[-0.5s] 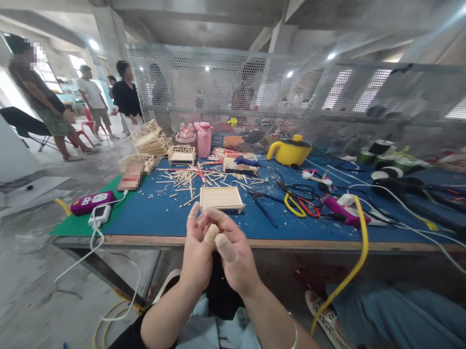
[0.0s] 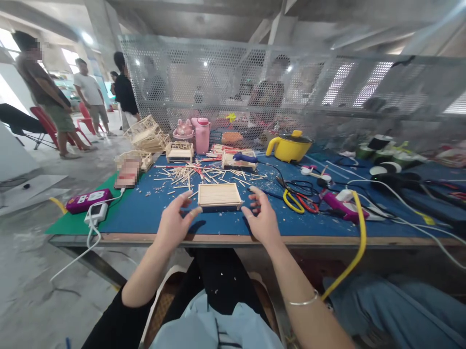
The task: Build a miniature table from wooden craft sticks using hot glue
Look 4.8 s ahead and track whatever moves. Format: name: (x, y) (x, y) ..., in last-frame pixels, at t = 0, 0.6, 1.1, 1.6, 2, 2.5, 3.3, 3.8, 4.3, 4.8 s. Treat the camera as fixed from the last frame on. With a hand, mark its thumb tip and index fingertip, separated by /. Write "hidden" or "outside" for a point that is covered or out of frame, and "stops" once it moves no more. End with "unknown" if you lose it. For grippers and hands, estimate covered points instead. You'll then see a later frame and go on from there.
miniature wooden craft-stick table: (220, 195) (220, 195) (221, 192) (221, 194) (220, 192) (222, 192) (224, 192) (226, 188) (205, 185) (219, 195)
left hand: (198, 207)/(192, 192) (203, 205)/(205, 200) (205, 200)/(204, 193) (202, 197)/(202, 194) (200, 196)/(197, 188) (210, 206)/(208, 195) (216, 186)/(217, 187) (206, 193)/(210, 190) (190, 190)/(191, 187) (196, 199)/(206, 199)
right hand: (245, 206)/(248, 191) (241, 205)/(236, 198) (240, 203)/(236, 194) (240, 200)/(237, 197) (240, 203)/(237, 198) (243, 209)/(237, 190) (244, 196)/(238, 184) (245, 200)/(247, 173) (244, 216)/(236, 206) (241, 218)/(244, 193)

